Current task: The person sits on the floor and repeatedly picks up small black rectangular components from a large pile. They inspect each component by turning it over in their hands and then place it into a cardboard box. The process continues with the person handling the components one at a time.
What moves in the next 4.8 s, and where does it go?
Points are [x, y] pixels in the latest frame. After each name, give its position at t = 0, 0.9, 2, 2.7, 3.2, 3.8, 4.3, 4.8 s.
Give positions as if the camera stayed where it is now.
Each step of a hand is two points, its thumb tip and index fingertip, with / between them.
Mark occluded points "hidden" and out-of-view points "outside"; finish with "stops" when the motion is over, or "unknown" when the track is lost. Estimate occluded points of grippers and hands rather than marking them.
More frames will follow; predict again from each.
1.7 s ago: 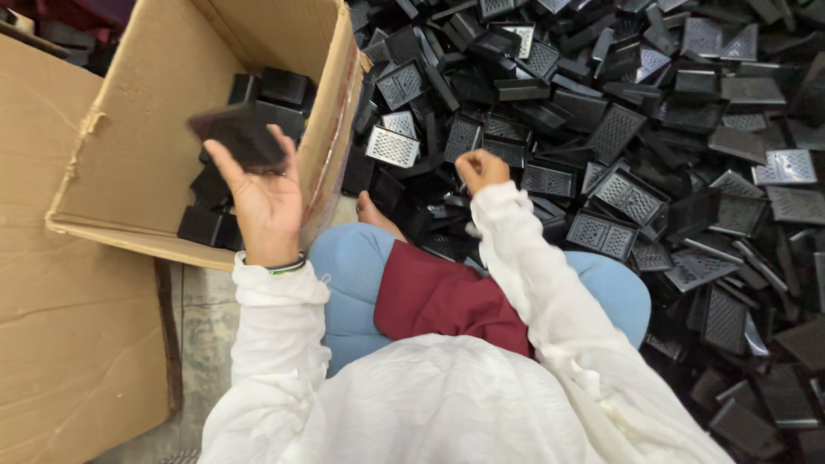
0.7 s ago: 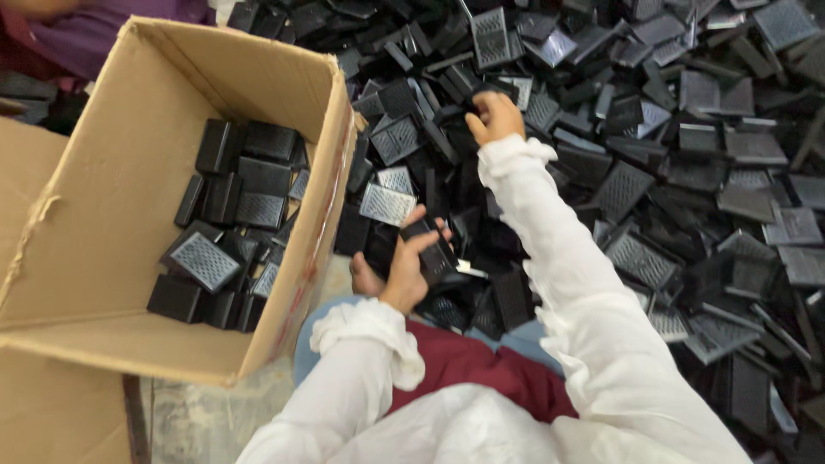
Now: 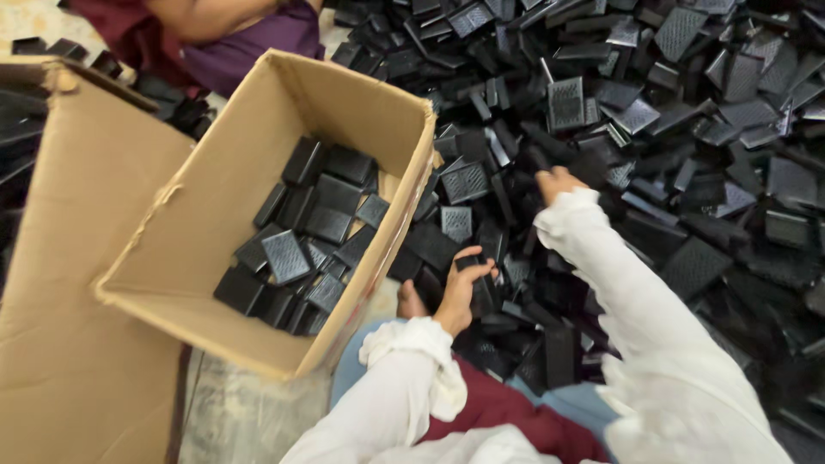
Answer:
black rectangular plastic case: [477, 284] [492, 341] [466, 383] [337, 238] [298, 217] stops
black perforated plastic lid: [547, 162] [534, 341] hidden hidden hidden hidden hidden hidden
black rectangular plastic case: hidden hidden hidden hidden [528, 276] [434, 319] [453, 388] outside
black perforated plastic lid: hidden hidden hidden hidden hidden hidden [577, 389] [570, 369]
left hand: [486, 267]/[478, 248] [499, 320]/[500, 300] [471, 372]/[470, 337] [366, 275]/[380, 279] [469, 334]/[474, 324] [421, 287]/[431, 267] [474, 420]/[493, 408] outside
right hand: [549, 218]/[542, 182] [500, 363]/[509, 340] [492, 392]/[494, 357] [500, 356]/[508, 330] [520, 280]/[530, 271] [484, 358]/[502, 338] [677, 352]/[693, 349] [527, 335]/[544, 318]

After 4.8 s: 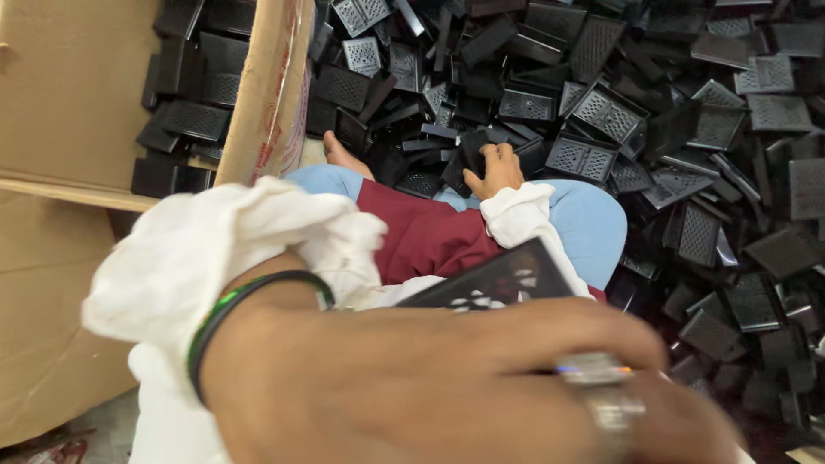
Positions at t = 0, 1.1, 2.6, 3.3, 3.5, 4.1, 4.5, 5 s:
black rectangular plastic case: [496, 286] [407, 166] [395, 153] [408, 149] [202, 50] [147, 104] stops
black perforated plastic lid: [476, 152] [416, 153] hidden hidden hidden hidden hidden hidden
black perforated plastic lid: hidden hidden hidden hidden hidden [501, 137] [427, 163] [456, 156]
left hand: [514, 445]/[600, 422] [401, 122]/[407, 119] [391, 141]/[383, 108] [401, 175]/[393, 167] [277, 104]/[299, 94] [389, 152]/[390, 143] [422, 156]/[421, 155] [418, 84]/[389, 62]
right hand: [464, 172]/[478, 152] [422, 172]/[438, 135] [433, 163]/[433, 142] [453, 151]/[454, 120] [445, 167]/[464, 119] [490, 141]/[498, 124] [425, 188]/[445, 150] [446, 179]/[465, 147]

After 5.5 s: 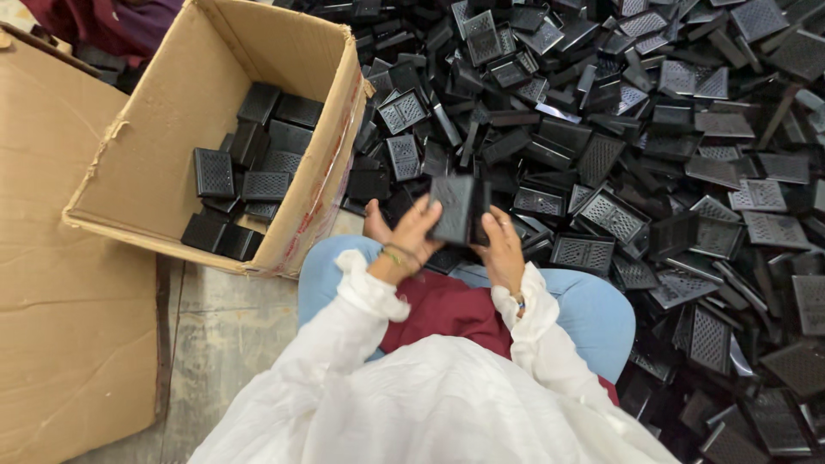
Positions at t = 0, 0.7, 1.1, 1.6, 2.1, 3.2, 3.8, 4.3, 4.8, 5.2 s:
black perforated plastic lid: [481, 213] [433, 230] [434, 234] hidden hidden hidden hidden hidden hidden hidden
black rectangular plastic case: [452, 209] [424, 230] [426, 234] [436, 241] [435, 207] hidden hidden hidden hidden hidden
black rectangular plastic case: hidden hidden hidden hidden hidden [406, 221] [461, 221] [431, 222] [435, 221] [427, 213]
black perforated plastic lid: hidden hidden hidden hidden hidden [489, 152] [466, 218] hidden hidden hidden
left hand: [437, 204]/[445, 193] [382, 184]/[417, 178] [392, 189]/[427, 185] [452, 225]/[447, 211] [438, 245]/[429, 230] [395, 200]/[394, 179] [452, 207]/[450, 215] [381, 180]/[430, 178] [448, 217]/[443, 189] [428, 203]/[432, 195]
right hand: [489, 221]/[485, 208] [427, 254]/[437, 224] [426, 262]/[435, 230] [427, 265]/[441, 234] [458, 233]/[462, 219] [487, 164]/[490, 148] [453, 230]/[479, 199] [426, 249]/[441, 217] [426, 254]/[447, 219] [454, 232]/[459, 220]

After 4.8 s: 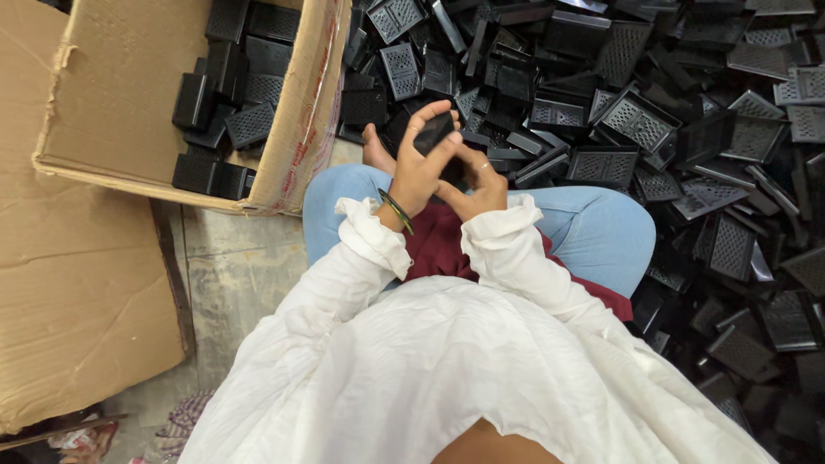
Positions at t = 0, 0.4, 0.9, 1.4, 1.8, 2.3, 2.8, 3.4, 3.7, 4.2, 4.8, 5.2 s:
black rectangular plastic case: [440, 144] [430, 136] [211, 88] [225, 69] stops
black rectangular plastic case: hidden hidden [552, 109] [409, 146] [392, 173] [389, 179] [406, 165] [428, 150] [410, 164] [430, 144] [411, 150] [387, 127]
black perforated plastic lid: hidden hidden hidden hidden hidden hidden [509, 83] [453, 150] [453, 166] hidden hidden hidden
left hand: [454, 138]/[447, 106] [431, 124]/[435, 114] [349, 116]/[359, 106] [412, 133]/[401, 104] [384, 144]/[381, 132] [380, 145]/[379, 135] [385, 118]/[417, 121] [420, 119]/[433, 113] [379, 94]/[430, 124] [383, 100]/[428, 88] [410, 124]/[408, 96] [398, 125]/[397, 115]
right hand: [433, 181]/[452, 140] [461, 155]/[466, 141] [567, 112]/[567, 102] [507, 164]/[513, 146] [594, 138]/[616, 102] [510, 132]/[526, 114] [498, 93]/[504, 82] [449, 182]/[442, 153] [453, 188]/[451, 157] [428, 167]/[438, 133] [445, 161]/[445, 133] [446, 149]/[449, 134]

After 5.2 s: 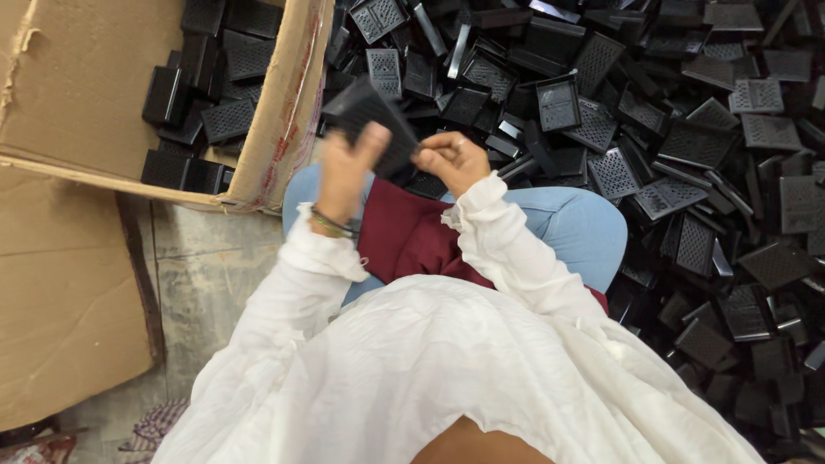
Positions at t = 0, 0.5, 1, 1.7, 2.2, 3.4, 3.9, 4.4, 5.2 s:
black rectangular plastic case: [370, 125] [246, 58] stops
black rectangular plastic case: hidden [422, 135] [378, 155] [416, 156] [421, 143] [425, 145] [424, 147] [419, 152] [399, 146]
left hand: [381, 124]/[380, 114] [368, 130]/[402, 151] [378, 131]/[375, 109] [417, 125]/[422, 119] [378, 106]/[407, 98] [404, 121]/[409, 103] [405, 117]/[420, 106] [378, 124]/[405, 110] [393, 118]/[398, 105]
right hand: [428, 150]/[431, 135] [435, 160]/[436, 149] [513, 77]/[520, 55] [432, 160]/[443, 128] [418, 174]/[428, 137] [414, 176]/[436, 126] [423, 178]/[432, 137] [420, 180]/[427, 140] [435, 164]/[435, 144]

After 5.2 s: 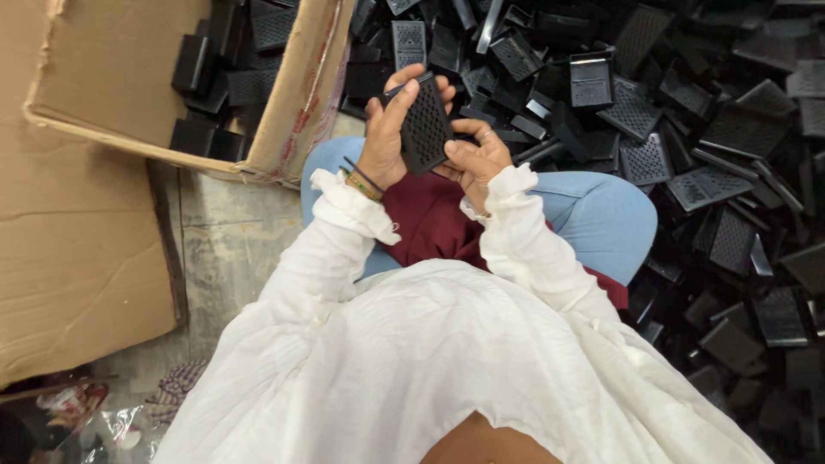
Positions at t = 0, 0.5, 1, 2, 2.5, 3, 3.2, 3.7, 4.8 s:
black rectangular plastic case: [421, 124] [199, 37] [221, 98] stops
black plastic tray half: hidden [516, 106] [440, 129] [382, 174] [402, 177] [394, 186] [409, 176] [389, 157] [431, 162]
left hand: [415, 93]/[422, 80] [249, 35]/[302, 43] [392, 131]/[414, 148] [369, 130]/[381, 133] [383, 127]/[399, 136] [380, 141]/[396, 151] [403, 131]/[410, 138] [373, 111]/[390, 119] [450, 122]/[450, 105]
right hand: [456, 143]/[458, 123] [506, 114]/[511, 94] [452, 169]/[452, 151] [470, 113]/[472, 108] [459, 166]/[455, 160] [503, 133]/[512, 103] [629, 189]/[644, 171] [592, 293]/[595, 295] [540, 94]/[552, 84]

